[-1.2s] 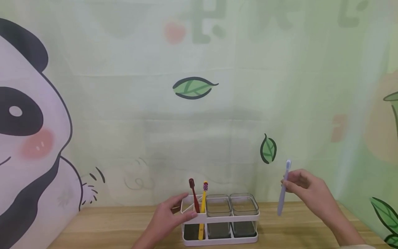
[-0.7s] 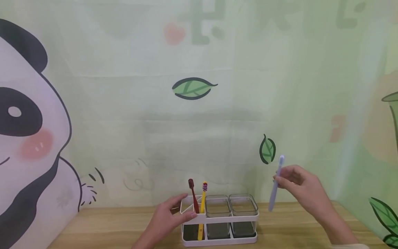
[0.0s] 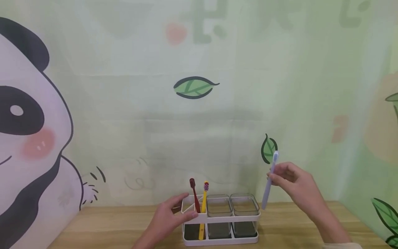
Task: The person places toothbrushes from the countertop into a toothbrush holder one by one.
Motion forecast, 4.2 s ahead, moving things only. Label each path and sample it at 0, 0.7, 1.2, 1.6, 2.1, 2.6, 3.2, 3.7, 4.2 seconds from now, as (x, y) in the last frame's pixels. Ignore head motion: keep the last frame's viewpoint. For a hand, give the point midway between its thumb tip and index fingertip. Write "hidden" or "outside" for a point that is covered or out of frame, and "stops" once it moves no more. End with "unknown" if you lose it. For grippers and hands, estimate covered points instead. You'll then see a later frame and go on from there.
light purple toothbrush: (270, 181) (247, 174) (229, 176) (217, 179) (210, 186) (207, 195) (204, 206) stops
right hand: (262, 169) (242, 165) (225, 167) (215, 169) (208, 176) (205, 182) (203, 192) stops

